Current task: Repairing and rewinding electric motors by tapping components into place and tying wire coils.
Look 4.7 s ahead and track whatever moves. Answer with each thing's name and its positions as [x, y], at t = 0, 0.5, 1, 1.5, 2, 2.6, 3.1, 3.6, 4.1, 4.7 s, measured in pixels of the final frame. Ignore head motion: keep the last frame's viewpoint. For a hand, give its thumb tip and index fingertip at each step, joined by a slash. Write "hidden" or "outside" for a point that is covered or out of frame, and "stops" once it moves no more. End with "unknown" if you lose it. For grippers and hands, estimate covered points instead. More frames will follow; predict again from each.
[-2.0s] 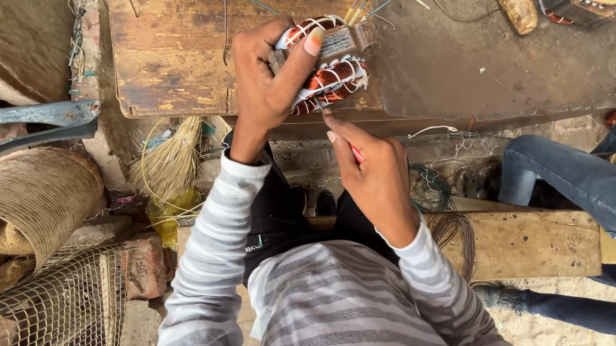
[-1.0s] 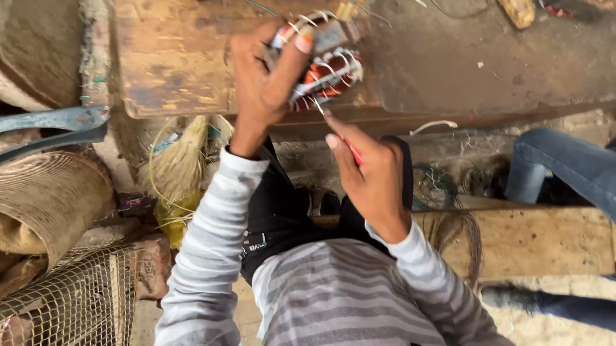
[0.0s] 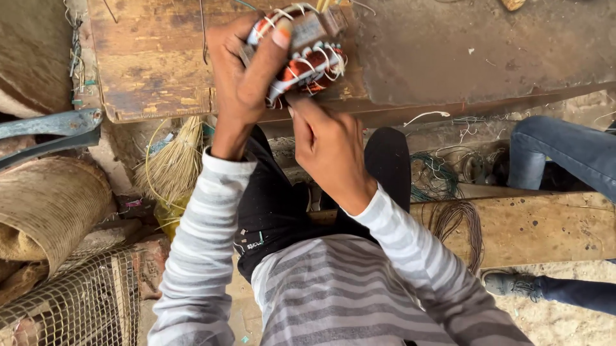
brown-core motor stator with copper coils: [300, 50] [300, 55] [307, 35] [299, 30] [294, 31] [292, 36] [286, 37] [288, 35] [291, 34] [297, 49]
red-handled screwdriver: [342, 151] [352, 163] [364, 152] [347, 122] [338, 120] [327, 118] [339, 128] hidden hidden [327, 128]
left hand: [283, 31]/[270, 60] [290, 30]/[276, 38] [341, 28]/outside [319, 16]/outside [318, 15]/[295, 1] [317, 25]/[285, 20] [308, 21]/[284, 8] [315, 22]/[280, 28] [312, 24]/[291, 25] [311, 22]/[287, 25]
right hand: [300, 112]/[293, 96] [337, 161]/[332, 140] [349, 151]/[345, 127] [319, 106]/[314, 86] [302, 92]/[297, 79] [313, 111]/[309, 91] [318, 114]/[315, 94] [316, 116]/[308, 100] [300, 98]/[293, 88] [313, 124]/[307, 103]

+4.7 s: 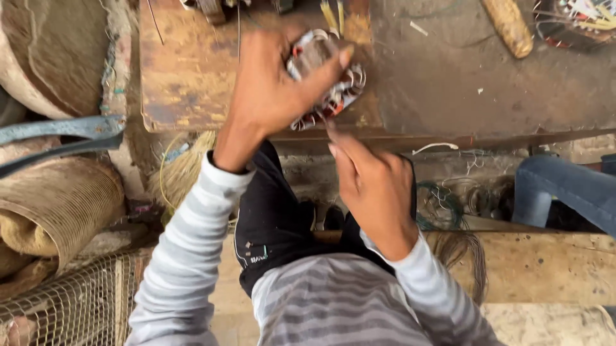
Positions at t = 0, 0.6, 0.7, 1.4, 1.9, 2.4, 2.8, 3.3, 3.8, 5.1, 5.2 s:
brown-core motor stator with copper coils: [323, 73] [313, 72] [314, 74] [312, 64] [314, 63] [324, 68] [328, 64] [327, 71] [326, 63] [325, 66] [328, 61]
red-handled screwdriver: [346, 147] [352, 156] [352, 156] [333, 113] [365, 162] [363, 148] [349, 136] [333, 123] [364, 154] hidden hidden
left hand: [340, 50]/[316, 50] [326, 60]/[301, 62] [326, 62]/[300, 63] [323, 60]/[301, 52] [304, 65]/[294, 60] [313, 64]/[319, 45] [330, 47]/[316, 67] [332, 39]/[325, 48] [321, 48]/[312, 65] [317, 48]/[300, 73] [318, 45]/[301, 71]
right hand: [333, 143]/[330, 122] [330, 143]/[327, 123] [331, 143]/[326, 124] [316, 127]/[314, 126] [350, 156]/[346, 129] [343, 131]/[340, 109] [343, 129]/[336, 114] [331, 126]/[327, 115] [347, 144]/[344, 119] [330, 134]/[324, 112] [330, 129]/[327, 104]

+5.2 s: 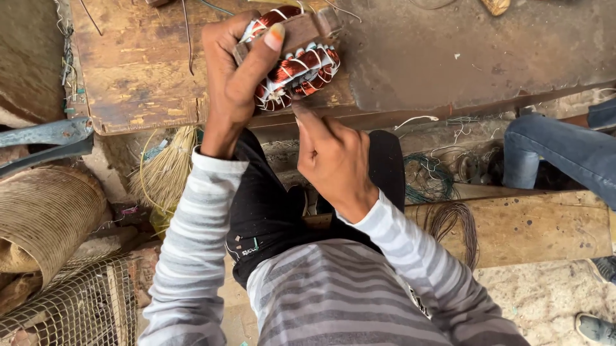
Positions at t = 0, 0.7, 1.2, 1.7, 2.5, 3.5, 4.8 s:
brown-core motor stator with copper coils: [289, 54] [282, 51] [283, 47] [281, 52] [283, 53] [292, 55] [288, 37]
red-handled screwdriver: hidden [305, 108] [315, 122] [325, 137] hidden [348, 188] hidden
left hand: [274, 38]/[263, 67] [262, 37]/[254, 64] [260, 37]/[260, 49] [264, 36]/[263, 42] [261, 37]/[252, 59] [342, 39]/outside [317, 9]/outside
right hand: [301, 125]/[294, 99] [293, 112]/[289, 99] [295, 117]/[288, 103] [303, 121]/[300, 101] [292, 115]/[283, 97] [333, 190]/[328, 167] [301, 103]/[293, 82]

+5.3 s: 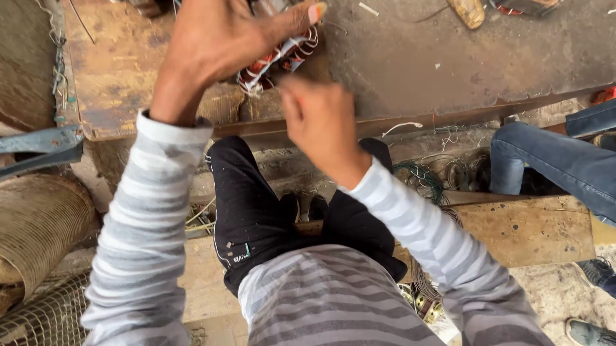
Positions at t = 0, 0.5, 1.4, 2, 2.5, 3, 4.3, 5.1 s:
brown-core motor stator with copper coils: [279, 40] [275, 46] [267, 57] [261, 54] [257, 58] hidden [242, 52] [266, 62]
red-handled screwdriver: hidden hidden [322, 139] [318, 132] [303, 106] [288, 80] hidden [359, 151]
right hand: [286, 97]/[280, 81] [286, 99]/[278, 83] [296, 124]/[291, 103] [297, 121]/[292, 102] [286, 112]/[277, 92] [278, 98]/[271, 85] [273, 111]/[263, 94] [345, 158]/[343, 130]

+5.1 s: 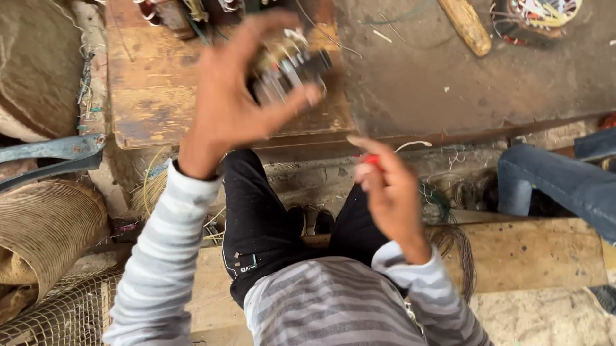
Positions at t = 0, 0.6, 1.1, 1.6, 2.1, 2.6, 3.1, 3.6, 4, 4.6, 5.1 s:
brown-core motor stator with copper coils: [289, 72] [518, 132] [593, 46] [575, 53] stops
red-handled screwdriver: [369, 159] [522, 192] [611, 88] [481, 162] [387, 172] [406, 112] [329, 237] [337, 144] [341, 148] [322, 138] hidden
teal-core motor stator with copper coils: [241, 5] [241, 5] [285, 6] [315, 7] [298, 82] [304, 146] [295, 81] [289, 80] stops
left hand: [317, 96]/[300, 41] [367, 104]/[369, 89] unknown
right hand: [355, 165]/[354, 137] [499, 158]/[530, 148] [589, 72]/[585, 89] [456, 159]/[464, 141] [369, 176]/[363, 149] [400, 117]/[388, 92] [336, 239]/[321, 235] [330, 144]/[322, 119] [321, 134]/[311, 113] [317, 140]/[307, 122] [317, 149]/[310, 125]

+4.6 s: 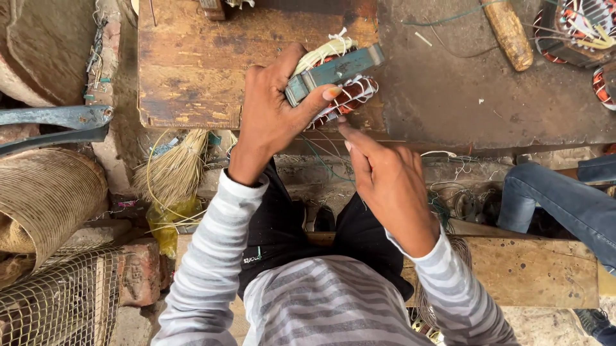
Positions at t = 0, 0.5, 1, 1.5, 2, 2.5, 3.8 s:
red-handled screwdriver: [356, 144] hidden hidden hidden [359, 166] [365, 161] hidden
teal-core motor stator with copper coils: [333, 81] [334, 80] [333, 84] [331, 71] [339, 79] [341, 77] [334, 68]
left hand: [343, 90]/[308, 77] [335, 87]/[309, 73] [336, 95]/[318, 58] [337, 65]/[319, 68] [344, 66]/[324, 71] [344, 71]/[324, 72] [331, 64]/[321, 75]
right hand: [351, 146]/[342, 125] [346, 154]/[342, 129] [340, 139]/[334, 118] [337, 128]/[339, 121] [351, 159]/[349, 136] [347, 143]/[345, 123] [331, 120]/[328, 116]

